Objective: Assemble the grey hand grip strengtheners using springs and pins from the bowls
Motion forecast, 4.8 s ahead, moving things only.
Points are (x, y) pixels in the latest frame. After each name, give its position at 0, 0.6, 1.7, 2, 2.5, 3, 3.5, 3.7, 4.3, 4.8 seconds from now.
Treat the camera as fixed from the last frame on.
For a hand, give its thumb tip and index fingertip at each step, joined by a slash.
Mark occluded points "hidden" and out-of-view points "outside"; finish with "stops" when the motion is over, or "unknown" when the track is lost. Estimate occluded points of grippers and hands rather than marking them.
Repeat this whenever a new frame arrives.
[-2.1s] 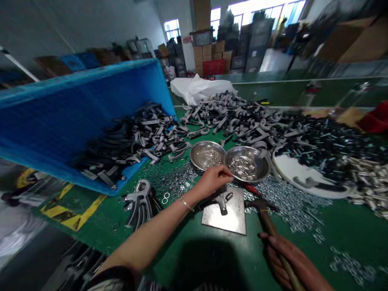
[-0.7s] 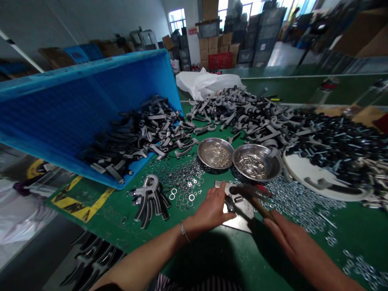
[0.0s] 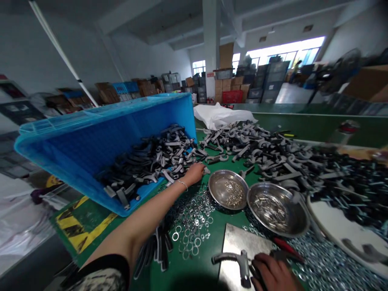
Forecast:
grey and black T-shaped grip handle: (245, 258) (246, 256) outside outside outside (233, 257) (233, 257) (233, 257) (242, 273) (232, 266)
grey and black hooked grip handle: hidden (215, 157) outside outside outside (248, 274) (248, 274) (248, 274) (249, 278) (254, 263)
left hand: (204, 170)/(208, 168) (216, 162)/(215, 159) outside outside outside (270, 215)/(268, 214) (271, 208)/(270, 208) (267, 228)/(265, 227) (250, 259)/(248, 261) outside

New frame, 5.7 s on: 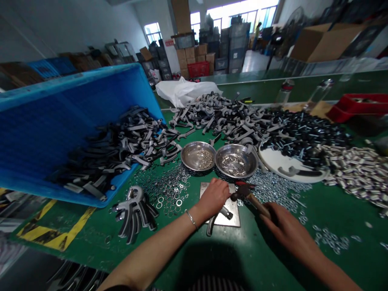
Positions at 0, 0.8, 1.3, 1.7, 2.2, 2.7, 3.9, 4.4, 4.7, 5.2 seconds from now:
wooden-handled claw hammer: (261, 208) (240, 207) (268, 225) stops
grey and black T-shaped grip handle: hidden hidden (216, 217) (214, 206) (210, 203) (210, 204) (213, 200) (213, 200) (213, 200) (209, 213)
grey and black hooked grip handle: (223, 211) (221, 211) (227, 209) (223, 208) (222, 210) (222, 214) (222, 200) (222, 200) (222, 200) (221, 208)
small red-handled tool: (244, 184) (244, 184) (244, 184) (249, 182) (229, 182) (226, 189) hidden (256, 182) stops
left hand: (231, 193)/(226, 193) (221, 212)/(208, 189) (210, 203)/(206, 191) (215, 209)/(213, 199) (216, 208)/(210, 197) (216, 211)/(209, 197) (204, 159)/(204, 160) (198, 156)/(199, 157) unknown
right hand: (262, 216)/(261, 211) (251, 220)/(235, 202) (256, 197)/(256, 193) (252, 190)/(253, 189) (218, 187)/(222, 188) (215, 193)/(219, 192) (206, 162)/(208, 161) (204, 158)/(204, 157) (220, 169)/(223, 173) (227, 201)/(228, 204)

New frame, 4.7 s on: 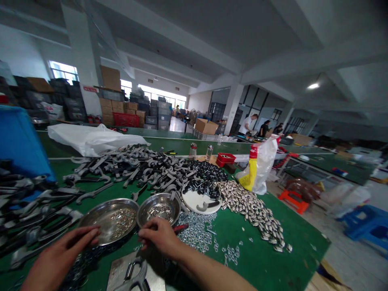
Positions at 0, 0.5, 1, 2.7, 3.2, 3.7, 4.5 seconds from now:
wooden-handled claw hammer: (190, 274) (190, 274) (190, 274) hidden (156, 270) (170, 266) (169, 270)
grey and black T-shaped grip handle: (126, 285) outside outside outside outside outside outside
grey and black hooked grip handle: (142, 276) (138, 290) outside outside outside outside (138, 285)
right hand: (135, 229)/(140, 233) (143, 271)/(146, 275) (125, 290)/(135, 281) unknown

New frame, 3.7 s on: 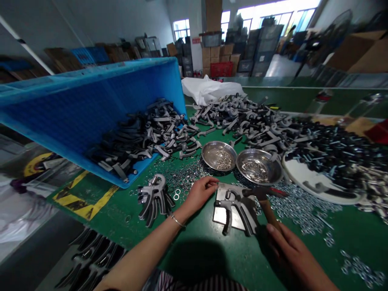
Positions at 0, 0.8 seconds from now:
left hand: (218, 185)/(220, 183) (230, 190)/(227, 192)

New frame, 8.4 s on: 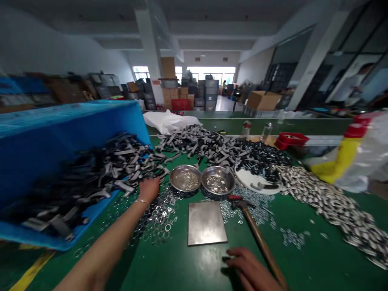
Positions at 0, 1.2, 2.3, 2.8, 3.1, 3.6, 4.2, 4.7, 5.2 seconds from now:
grey and black T-shaped grip handle: hidden (163, 238) (163, 238) (171, 231) (180, 229) (184, 232) (149, 246) (170, 219) (181, 225)
steel coil spring: hidden hidden (199, 214) (210, 233) (204, 228) (202, 228) (146, 233) (172, 214) (178, 218)
left hand: (156, 184)/(158, 181) (174, 209)/(176, 209) (198, 214)/(199, 213) (174, 241)/(175, 235) (185, 239)/(183, 222) (192, 238)/(189, 224) (152, 232)/(158, 236) (177, 214)/(183, 214) (185, 217)/(188, 219)
right hand: (250, 262)/(239, 255) (250, 192)/(248, 190) (201, 208)/(203, 215) (211, 231)/(210, 233) (204, 228)/(206, 225) (200, 230)/(202, 228) (175, 205)/(174, 208) (188, 219)/(184, 219) (192, 228)/(194, 227)

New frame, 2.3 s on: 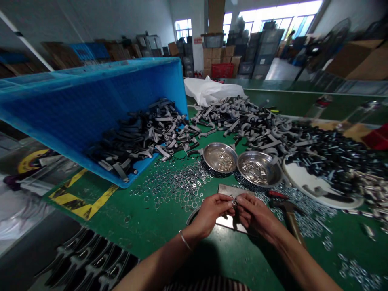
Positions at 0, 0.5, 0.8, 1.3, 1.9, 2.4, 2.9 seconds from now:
grey and black T-shaped grip handle: (193, 216) (202, 207) (213, 212) (217, 215) (183, 216) (208, 202) (219, 212)
steel coil spring: (235, 202) (243, 225) (238, 218) (237, 219) (180, 201) (206, 193) (212, 199)
left hand: (234, 202)/(234, 200) (202, 214)/(203, 210) (215, 219)/(214, 202) (221, 221)/(220, 206) (186, 203)/(189, 207) (212, 195)/(217, 197) (221, 202)/(223, 204)
right hand: (238, 197)/(239, 205) (246, 224)/(242, 224) (239, 220)/(240, 215) (236, 221)/(236, 217) (206, 182)/(205, 185) (222, 203)/(217, 201) (227, 216)/(228, 214)

